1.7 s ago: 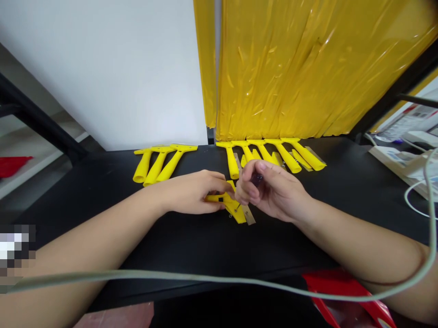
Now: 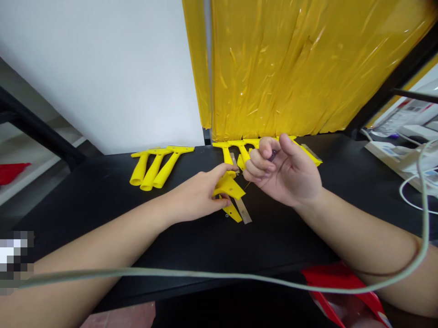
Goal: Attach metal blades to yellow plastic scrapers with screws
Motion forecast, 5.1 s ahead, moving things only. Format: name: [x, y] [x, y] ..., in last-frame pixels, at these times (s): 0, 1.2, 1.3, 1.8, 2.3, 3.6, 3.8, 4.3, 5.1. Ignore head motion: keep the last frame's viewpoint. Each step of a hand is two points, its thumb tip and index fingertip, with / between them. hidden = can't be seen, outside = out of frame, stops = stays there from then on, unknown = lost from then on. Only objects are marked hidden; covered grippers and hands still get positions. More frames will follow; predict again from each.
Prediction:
yellow plastic scraper: [224, 186] [224, 174] [249, 153] [249, 148] [249, 149] [249, 149] [253, 142] [216, 164] [189, 159]
small dark red screwdriver: [261, 161] hidden hidden hidden hidden hidden [280, 173] hidden hidden
yellow plastic clamp plate: [232, 210] [232, 210] [232, 210] [215, 190] hidden hidden [218, 163] stops
left hand: [230, 201]/[237, 171] [227, 158]/[227, 151] [235, 185]/[234, 165] [237, 218]/[245, 199] [215, 183]/[221, 169] [222, 142]/[228, 147] unknown
right hand: [281, 123]/[270, 158] [224, 200]/[228, 191] [244, 170]/[249, 169] [250, 164]/[253, 162] [251, 163]/[253, 162] [252, 163]/[255, 161] [251, 154]/[254, 155] [224, 183]/[226, 172] [233, 181]/[228, 174]

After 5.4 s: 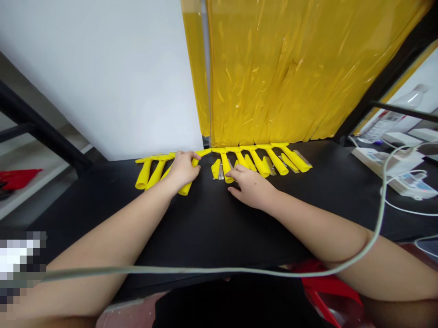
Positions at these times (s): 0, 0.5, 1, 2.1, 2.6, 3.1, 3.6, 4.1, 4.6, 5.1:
yellow plastic scraper: [191, 170] [205, 169] [207, 170] [210, 168] stops
yellow plastic scraper: [168, 171] [168, 171] [168, 171] [173, 169] [162, 175] [161, 154] [228, 204] [230, 206] stops
yellow plastic scraper: [157, 172] [157, 172] [157, 172] [157, 172] [146, 179] [143, 187] [147, 182] stops
yellow plastic scraper: [144, 172] [144, 172] [144, 172] [144, 172] [134, 172] [134, 177] [135, 181] stops
small dark red screwdriver: hidden hidden hidden hidden hidden [271, 152] [255, 161] [246, 169] [241, 176] [242, 176]
left hand: [198, 167]/[199, 159] [204, 163]/[206, 158] [209, 163]/[210, 160] [183, 167]/[176, 156] [171, 176]/[164, 163] [173, 158]/[161, 160] [220, 213]/[225, 206] [221, 214]/[234, 205] [221, 212]/[233, 205] [218, 215]/[230, 207]
right hand: [231, 188]/[227, 179] [231, 189]/[227, 180] [231, 190]/[227, 180] [246, 167]/[244, 160] [248, 163]/[248, 159] [263, 142]/[267, 142] [258, 146]/[256, 145] [241, 166]/[243, 162] [237, 171]/[242, 162] [241, 170]/[247, 163]

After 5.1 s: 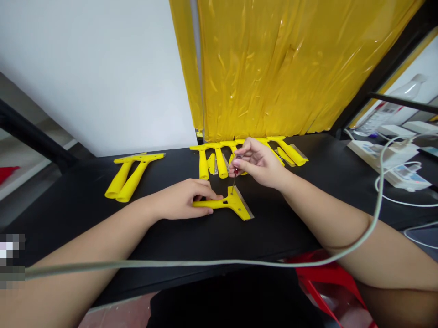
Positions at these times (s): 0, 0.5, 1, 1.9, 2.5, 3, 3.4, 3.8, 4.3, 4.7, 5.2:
small dark red screwdriver: [235, 170] [234, 171] [235, 175] [234, 178] [236, 171] [240, 172] [233, 171] [238, 172] [243, 183] [240, 185] [240, 190]
left hand: [211, 211]/[224, 202] [213, 212]/[224, 200] [212, 214]/[224, 202] [210, 211]/[221, 204] [210, 209]/[220, 203] [209, 209]/[217, 204] [209, 209]/[217, 204] [209, 209]/[217, 203] [208, 209]/[214, 203] stops
right hand: [234, 164]/[241, 157] [230, 164]/[234, 160] [233, 152]/[235, 155] [236, 150]/[237, 159] [233, 149]/[236, 162] [235, 142]/[234, 161] [231, 150]/[231, 161] [236, 143]/[232, 161] [242, 160]/[246, 174] [239, 167]/[243, 177] [242, 185]/[245, 182]

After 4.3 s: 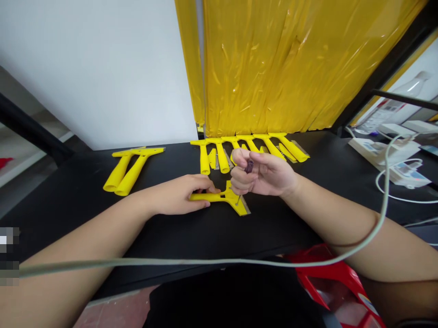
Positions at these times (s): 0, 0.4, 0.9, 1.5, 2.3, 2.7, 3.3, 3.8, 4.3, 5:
small dark red screwdriver: [246, 176] [243, 178] [243, 182] [241, 186] [239, 185] [240, 181] [236, 179] [238, 181] [237, 183] [244, 171]
right hand: [246, 152]/[249, 167] [242, 159]/[246, 170] [245, 178]/[248, 175] [242, 185]/[247, 178] [237, 170]/[232, 179] [238, 161]/[234, 181] [237, 157]/[236, 168] [238, 162]/[241, 169] [238, 156]/[241, 167] [244, 147]/[246, 161]

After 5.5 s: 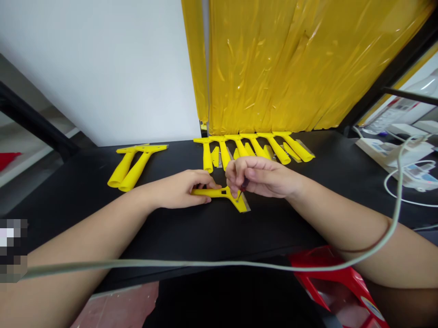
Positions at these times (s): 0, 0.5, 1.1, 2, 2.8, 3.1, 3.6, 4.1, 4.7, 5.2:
small dark red screwdriver: [244, 186] [243, 182] [248, 180] [241, 172] [248, 158] [245, 168] [243, 173] [245, 172] [254, 171] [240, 161]
metal scraper blade: [246, 202] [246, 201] [246, 204] [245, 203] [240, 194] [239, 190] [241, 193] [241, 190] [252, 183] [252, 184]
left hand: [209, 201]/[216, 195] [209, 201]/[215, 194] [211, 200]/[216, 194] [208, 202]/[217, 195] [206, 199]/[212, 194] [205, 194]/[214, 188] [206, 194]/[215, 188] [199, 194]/[209, 190] [198, 197]/[208, 193] [197, 199]/[207, 196]
right hand: [247, 172]/[243, 183] [244, 155]/[249, 175] [246, 159]/[233, 181] [244, 160]/[235, 174] [235, 161]/[244, 165] [235, 180]/[238, 172] [235, 191]/[236, 176] [242, 190]/[237, 178] [253, 181]/[250, 175] [238, 155]/[241, 147]

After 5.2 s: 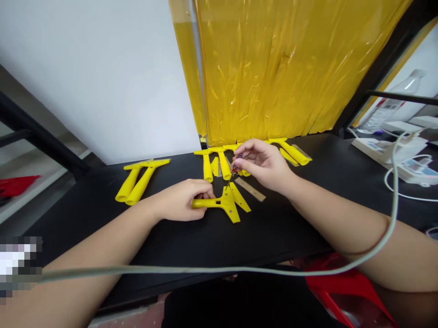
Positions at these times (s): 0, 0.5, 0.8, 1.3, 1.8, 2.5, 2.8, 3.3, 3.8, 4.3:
left hand: [199, 208]/[209, 205] [200, 208]/[209, 205] [200, 208]/[208, 205] [200, 208]/[209, 204] [195, 207]/[203, 202] [196, 202]/[208, 197] [196, 202]/[208, 197] [198, 203]/[211, 198] stops
right hand: [233, 163]/[236, 155] [232, 167]/[232, 160] [232, 165]/[234, 158] [231, 168]/[232, 158] [235, 161]/[238, 152] [236, 162]/[240, 153] [235, 163]/[239, 156] [232, 167]/[234, 159] [230, 170]/[230, 163] [228, 173]/[227, 167]

